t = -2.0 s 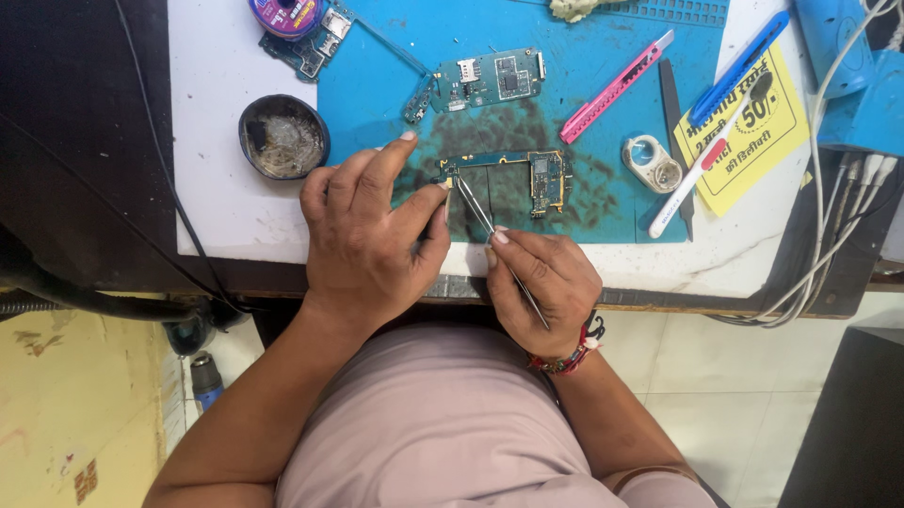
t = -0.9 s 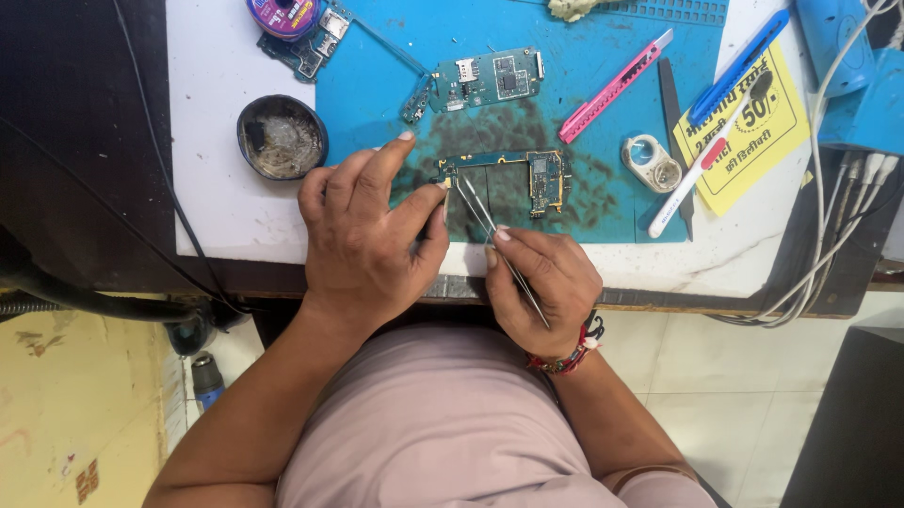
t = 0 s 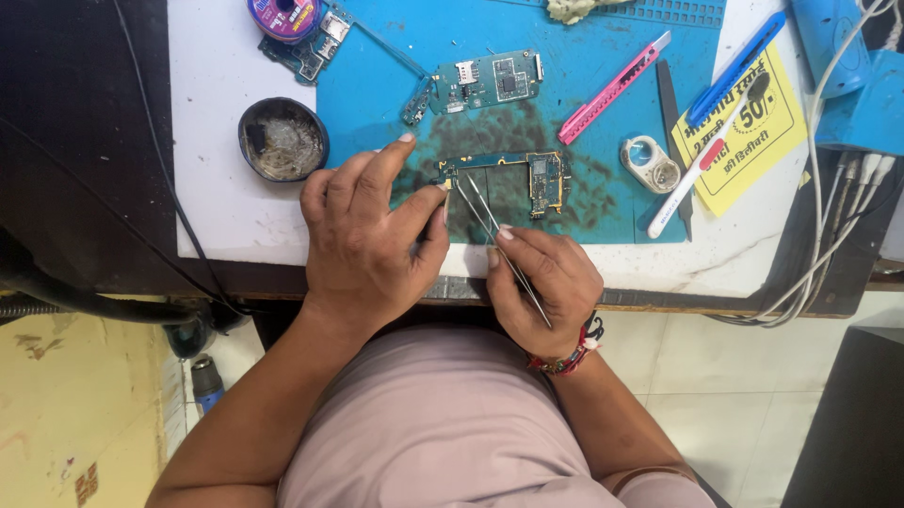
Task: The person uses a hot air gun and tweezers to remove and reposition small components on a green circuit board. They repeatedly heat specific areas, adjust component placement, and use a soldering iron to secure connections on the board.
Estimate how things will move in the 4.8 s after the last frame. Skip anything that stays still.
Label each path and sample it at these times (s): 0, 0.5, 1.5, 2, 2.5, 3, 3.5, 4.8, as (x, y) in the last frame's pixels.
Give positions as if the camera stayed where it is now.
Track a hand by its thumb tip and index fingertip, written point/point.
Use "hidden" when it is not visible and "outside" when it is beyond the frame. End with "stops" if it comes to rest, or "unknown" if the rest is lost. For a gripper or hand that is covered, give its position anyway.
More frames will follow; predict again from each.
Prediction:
metal tweezers: (504, 251) (608, 157) (591, 5) stops
black soldering iron: hidden hidden hidden (598, 264) (568, 333) (533, 217) (557, 239) (553, 236)
L-shaped green circuit board: (516, 161) (500, 149) (500, 149) (500, 149) (500, 149) (492, 170) stops
left hand: (441, 211)/(434, 195) (439, 215)/(433, 198) (439, 258)/(437, 243) (420, 440)/(416, 422) (412, 200)/(404, 173) (410, 205)/(403, 171) (421, 204)/(416, 180) (424, 201)/(421, 179)
right hand: (498, 251)/(503, 236) (578, 178)/(595, 150) unknown

